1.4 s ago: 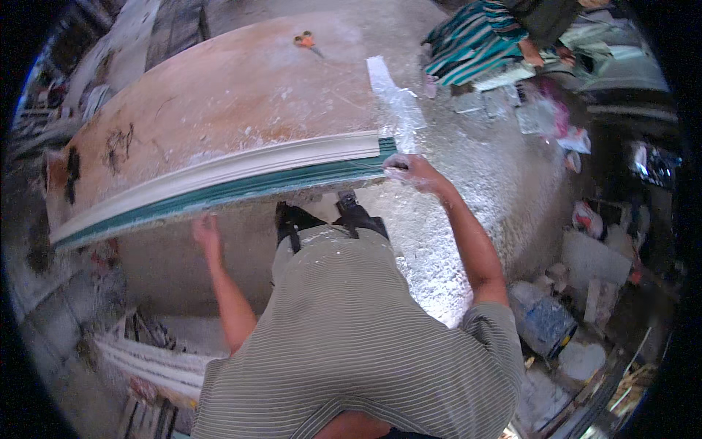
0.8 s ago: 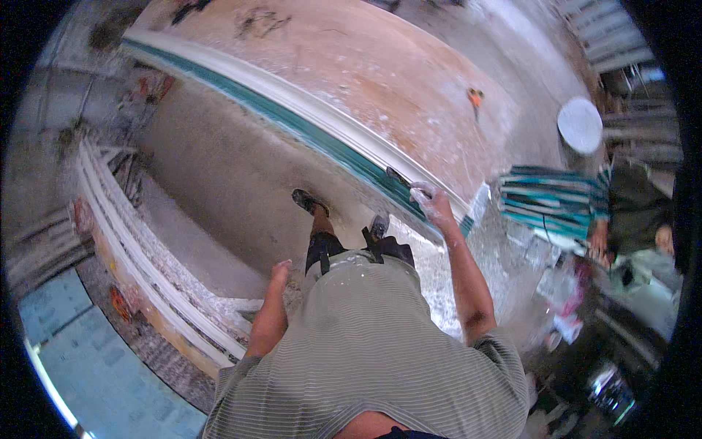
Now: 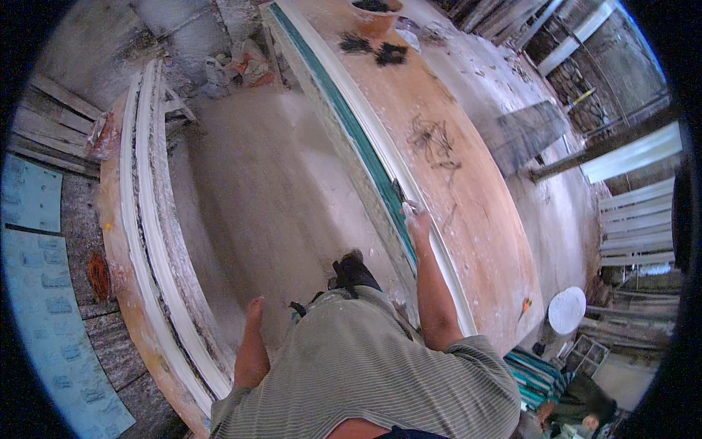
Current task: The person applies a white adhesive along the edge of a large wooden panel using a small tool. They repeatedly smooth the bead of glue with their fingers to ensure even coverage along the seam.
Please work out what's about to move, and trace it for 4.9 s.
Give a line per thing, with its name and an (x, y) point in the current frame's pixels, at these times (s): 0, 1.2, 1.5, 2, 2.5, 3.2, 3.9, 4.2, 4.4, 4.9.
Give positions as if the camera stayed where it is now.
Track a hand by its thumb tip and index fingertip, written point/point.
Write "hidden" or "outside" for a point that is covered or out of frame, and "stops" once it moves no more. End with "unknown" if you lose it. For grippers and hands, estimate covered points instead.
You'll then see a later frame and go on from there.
small metal putty knife: (401, 195) (302, 30) (288, 18) (287, 15) (286, 12) (310, 45) (301, 31) (321, 34) stops
left hand: (262, 296)/(263, 297) (220, 143)/(225, 148) (201, 102)/(205, 107) (220, 56)/(224, 62) (273, 13)/(280, 15) (302, 42)/(310, 43) (299, 32)/(306, 32) (313, 34)/(320, 34) stops
right hand: (405, 204)/(406, 203) (303, 35)/(306, 37) (287, 24)/(292, 25) (261, 1)/outside (275, 23)/(285, 24) (263, 100)/(266, 106) (289, 65)/(294, 69) (303, 52)/(310, 53) (304, 53)/(310, 53) (305, 49)/(308, 47)

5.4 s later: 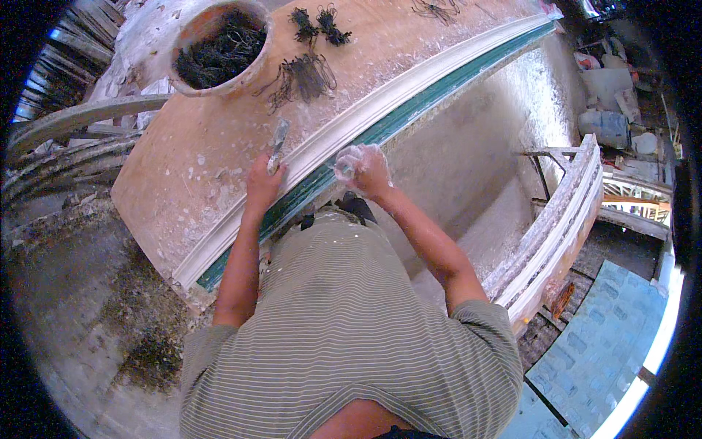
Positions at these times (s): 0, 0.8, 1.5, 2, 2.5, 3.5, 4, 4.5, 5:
small metal putty knife: (278, 145) (292, 194) (375, 118) (416, 94) (407, 98) (372, 108) (349, 130) stops
thin piece of string: hidden (348, 160) (450, 246) (458, 229) (476, 190) (487, 11) stops
left hand: (284, 166)/(271, 153) (289, 207)/(287, 196) (368, 136)/(363, 124) (410, 107)/(404, 99) (400, 113)/(395, 104) (373, 126)/(363, 119) (353, 148)/(344, 144) (347, 149)/(341, 144) (353, 149)/(345, 144)
right hand: (341, 169)/(343, 166) (363, 165)/(368, 164) (447, 249)/(445, 258) (455, 236)/(454, 239) (475, 195)/(475, 197) (466, 47)/(467, 47) (407, 109)/(412, 104) (471, 70)/(472, 73) (469, 70)/(471, 73)

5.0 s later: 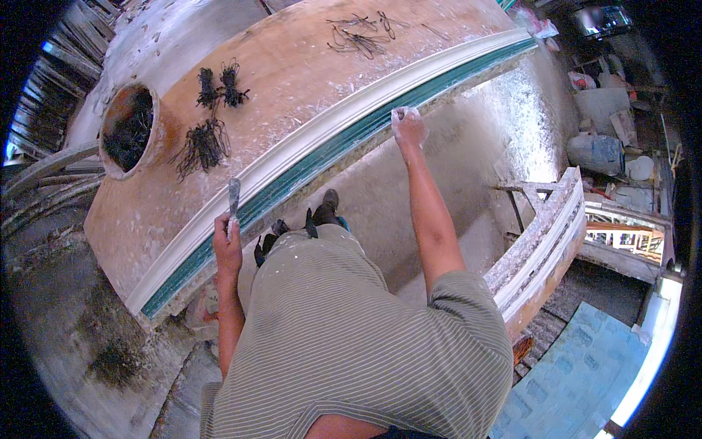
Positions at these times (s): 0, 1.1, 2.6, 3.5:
small metal putty knife: (234, 203) (211, 281) (182, 216) (285, 89)
left hand: (235, 222)/(231, 216) (223, 293)/(218, 290) (190, 236)/(185, 229) (263, 109)/(250, 95)
right hand: (394, 111)/(398, 113) (314, 68)/(322, 64) (361, 127)/(368, 115) (468, 135)/(476, 133)

